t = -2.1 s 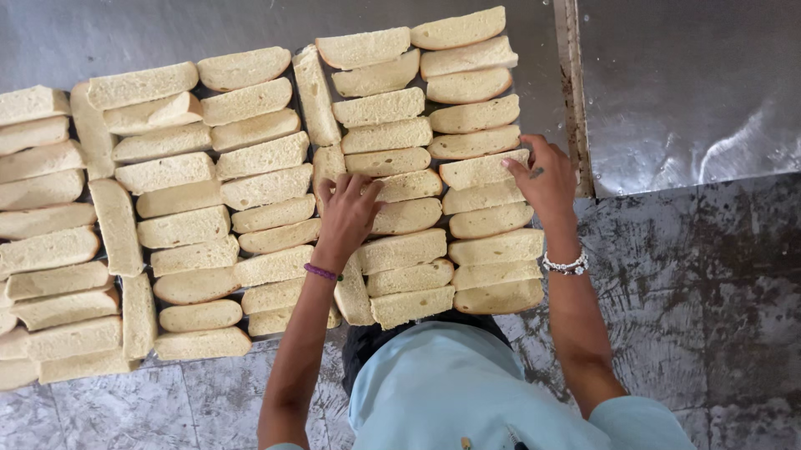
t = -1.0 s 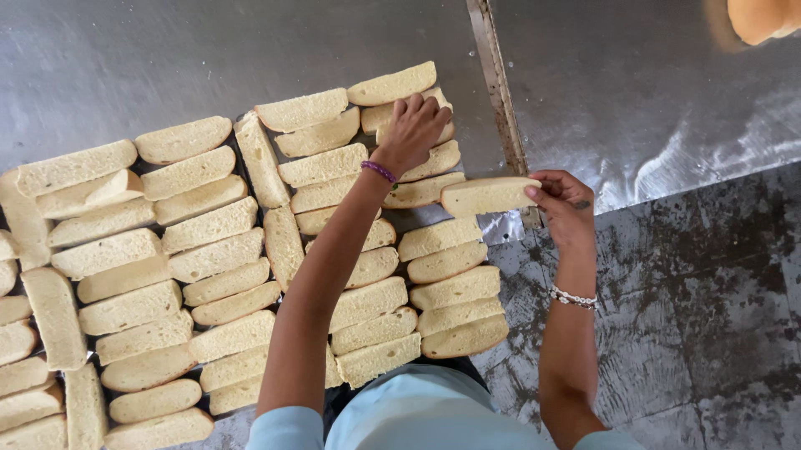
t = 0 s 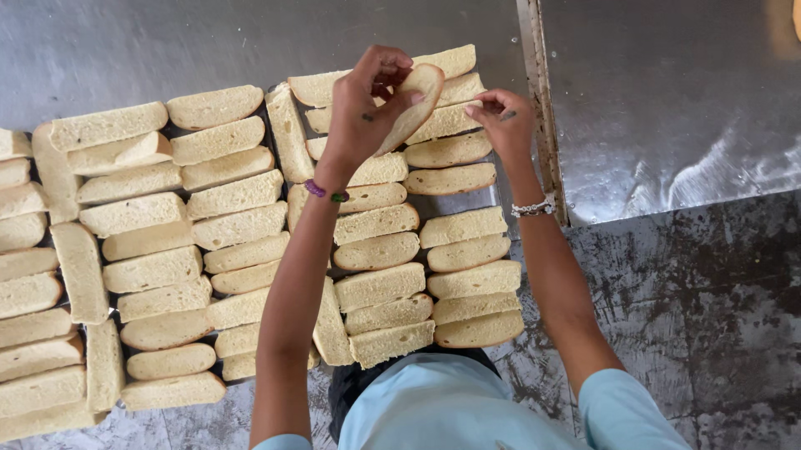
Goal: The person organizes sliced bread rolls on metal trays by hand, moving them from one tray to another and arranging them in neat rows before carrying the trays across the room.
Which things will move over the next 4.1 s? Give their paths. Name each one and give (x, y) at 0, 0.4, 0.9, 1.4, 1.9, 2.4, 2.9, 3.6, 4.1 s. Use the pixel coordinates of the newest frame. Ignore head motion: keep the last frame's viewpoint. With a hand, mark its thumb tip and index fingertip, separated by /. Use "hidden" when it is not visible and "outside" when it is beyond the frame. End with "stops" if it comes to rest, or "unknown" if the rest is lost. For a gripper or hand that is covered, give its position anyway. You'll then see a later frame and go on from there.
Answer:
pale rectangular bread slice: (443, 121) (443, 95) stops
oval bread slice with brown crust: (409, 108) (494, 108) (477, 184) (475, 180) (466, 180) stops
left hand: (421, 94)/(406, 65) (500, 113)/(492, 72) (438, 160)/(447, 158) (454, 197)/(457, 179) (363, 225)/(362, 198) (361, 222)/(361, 201) (361, 218)/(363, 198) (352, 246)/(346, 222) (357, 279)/(352, 257)
right hand: (464, 107)/(473, 101) (496, 117)/(500, 83) (496, 179)/(504, 162) (483, 177)/(504, 156) (504, 162)/(513, 138) (517, 163)/(521, 143) (518, 195)/(517, 186) (525, 413)/(524, 435) outside

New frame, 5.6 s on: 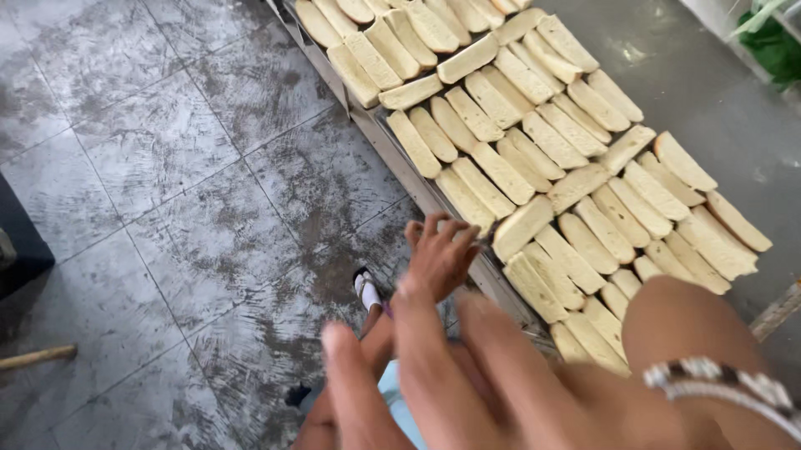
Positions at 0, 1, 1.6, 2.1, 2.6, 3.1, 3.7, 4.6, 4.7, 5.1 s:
left hand: (475, 260)/(479, 237) (345, 199)/(347, 180) (407, 201)/(419, 190) (451, 292)/(465, 287) (351, 187)/(355, 172) (150, 127)/(182, 116) (65, 44)/(76, 23) outside outside outside
right hand: (395, 366)/(330, 326) (374, 239)/(379, 218) (426, 296)/(447, 280) (482, 381)/(486, 383) (379, 221)/(387, 212) (150, 162)/(132, 140) (169, 12)/outside outside outside outside

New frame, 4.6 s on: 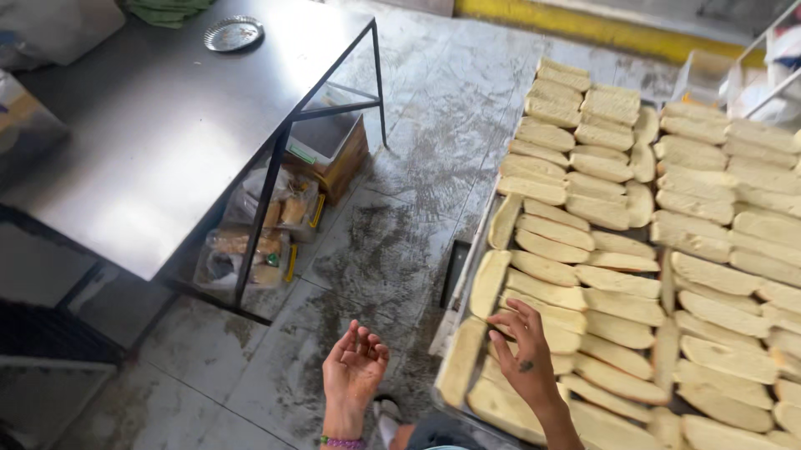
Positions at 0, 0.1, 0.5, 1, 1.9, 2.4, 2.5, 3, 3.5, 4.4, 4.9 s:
left hand: (348, 342)/(352, 330) (351, 339)/(360, 329) (398, 298)/(406, 294) (440, 265)/(447, 260) (509, 264)/(511, 265) (592, 286)/(600, 286) (606, 282)/(614, 283) (724, 250)/(732, 252) outside outside outside
right hand: (494, 334)/(494, 322) (490, 354)/(491, 339) (528, 343)/(547, 328) (463, 414)/(483, 421) (579, 296)/(581, 304) (721, 278)/(755, 272) (762, 286)/(797, 279) outside outside outside outside

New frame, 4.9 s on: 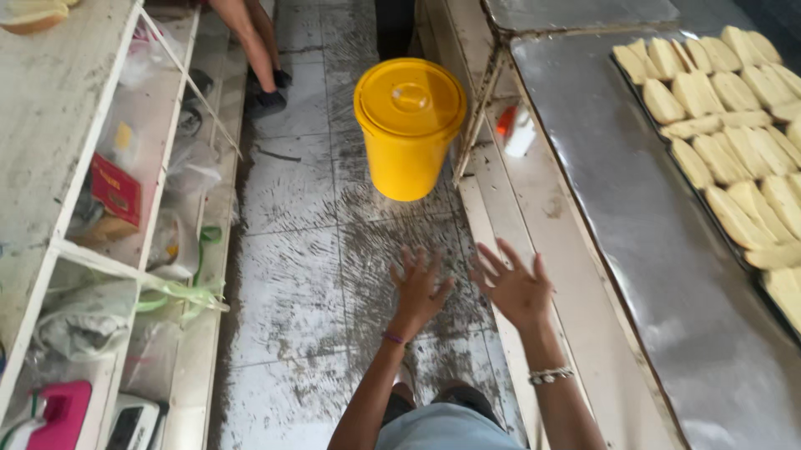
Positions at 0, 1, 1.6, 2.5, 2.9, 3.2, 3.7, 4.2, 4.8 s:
left hand: (448, 277)/(440, 252) (329, 126)/(334, 124) (320, 180)/(324, 185) outside outside outside outside outside outside
right hand: (539, 254)/(499, 243) (394, 119)/(392, 121) (365, 184)/(362, 185) outside outside outside outside outside outside

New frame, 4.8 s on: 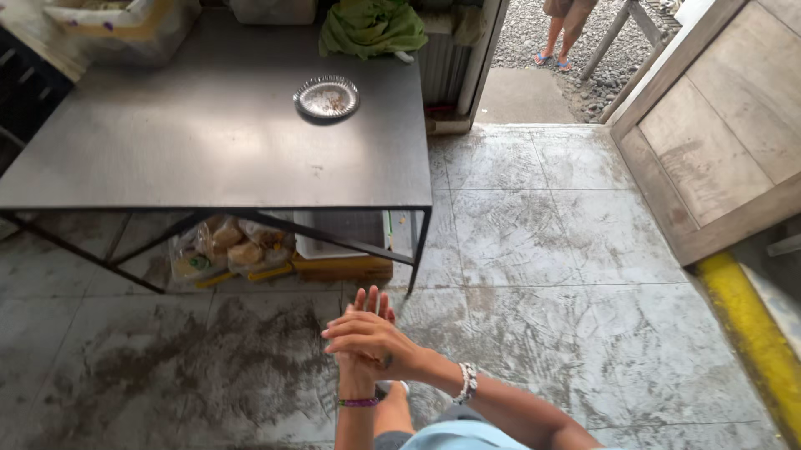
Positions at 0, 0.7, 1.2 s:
left hand: (345, 313)/(361, 292) outside outside
right hand: (353, 355)/(335, 343) outside outside

